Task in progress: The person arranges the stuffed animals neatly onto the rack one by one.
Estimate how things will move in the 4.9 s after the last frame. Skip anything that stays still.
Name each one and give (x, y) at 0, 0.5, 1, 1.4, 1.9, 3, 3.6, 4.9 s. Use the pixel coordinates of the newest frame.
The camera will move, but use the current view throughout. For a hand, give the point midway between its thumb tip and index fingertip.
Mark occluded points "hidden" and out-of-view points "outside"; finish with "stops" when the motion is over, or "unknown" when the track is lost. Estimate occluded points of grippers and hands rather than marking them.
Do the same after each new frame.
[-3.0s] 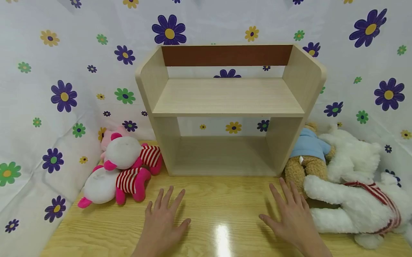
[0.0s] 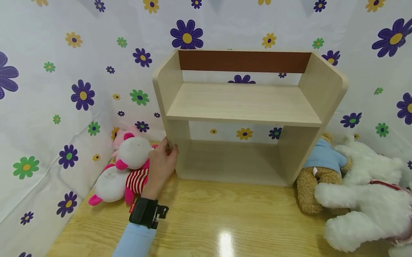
white teddy bear in striped sweater: hidden hidden hidden (359, 179) (354, 186) (337, 186) (320, 187) (281, 180)

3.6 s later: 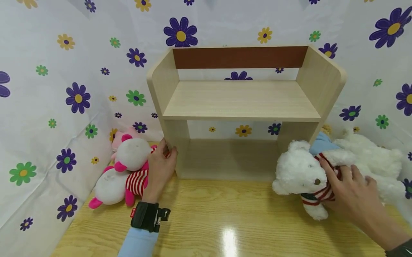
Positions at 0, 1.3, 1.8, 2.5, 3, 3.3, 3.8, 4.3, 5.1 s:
white teddy bear in striped sweater: (320, 182) (280, 178) (268, 165) (254, 160) (241, 155) (233, 153) (222, 147) (219, 141) (208, 143)
right hand: (306, 178) (273, 173) (260, 164) (245, 157) (232, 150) (222, 148) (213, 140) (219, 131) (206, 144)

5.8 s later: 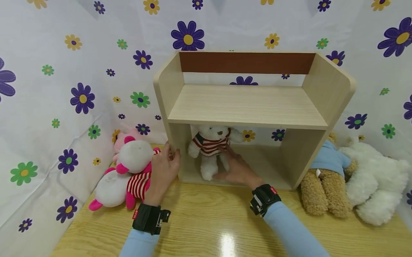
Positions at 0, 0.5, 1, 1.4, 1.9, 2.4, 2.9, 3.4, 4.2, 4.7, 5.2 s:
right hand: (209, 158) (201, 158) (201, 157) (205, 161) (215, 174) (228, 187) (258, 193) (292, 183) (330, 163) (324, 160) (323, 160)

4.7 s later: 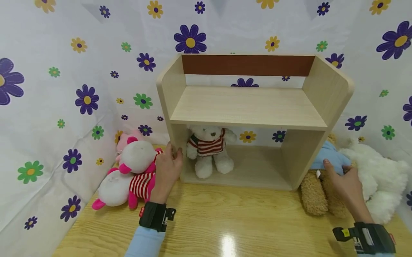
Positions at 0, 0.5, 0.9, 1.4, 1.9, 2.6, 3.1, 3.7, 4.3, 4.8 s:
brown teddy bear in blue hoodie: (326, 170) (327, 168) (329, 167) (345, 159) (365, 146) (348, 160) (334, 178) (327, 177) (326, 184) (324, 184)
right hand: (324, 161) (323, 161) (327, 160) (349, 157) (353, 149) (321, 164) (298, 172) (299, 179) (317, 170) (310, 179)

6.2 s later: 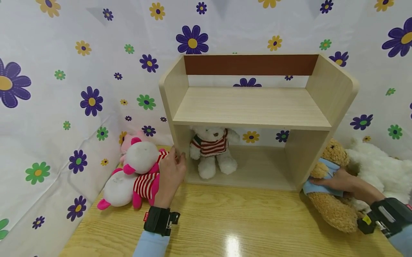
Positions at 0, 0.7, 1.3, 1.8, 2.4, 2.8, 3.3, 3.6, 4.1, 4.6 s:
brown teddy bear in blue hoodie: (328, 183) (329, 183) hidden hidden (337, 190) (306, 191) (274, 179) (268, 168) (265, 159) (261, 147)

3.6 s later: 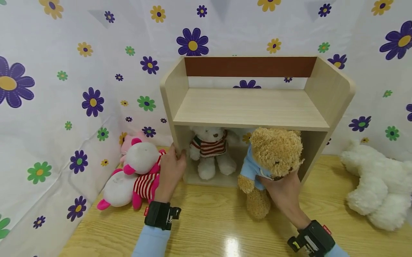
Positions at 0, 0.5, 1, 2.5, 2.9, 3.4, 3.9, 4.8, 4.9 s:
brown teddy bear in blue hoodie: (267, 169) (265, 160) (261, 148) (249, 149) (241, 151) stops
right hand: (260, 161) (262, 151) (260, 138) (243, 150) (234, 151) (239, 151) (247, 161) (290, 181) (299, 181)

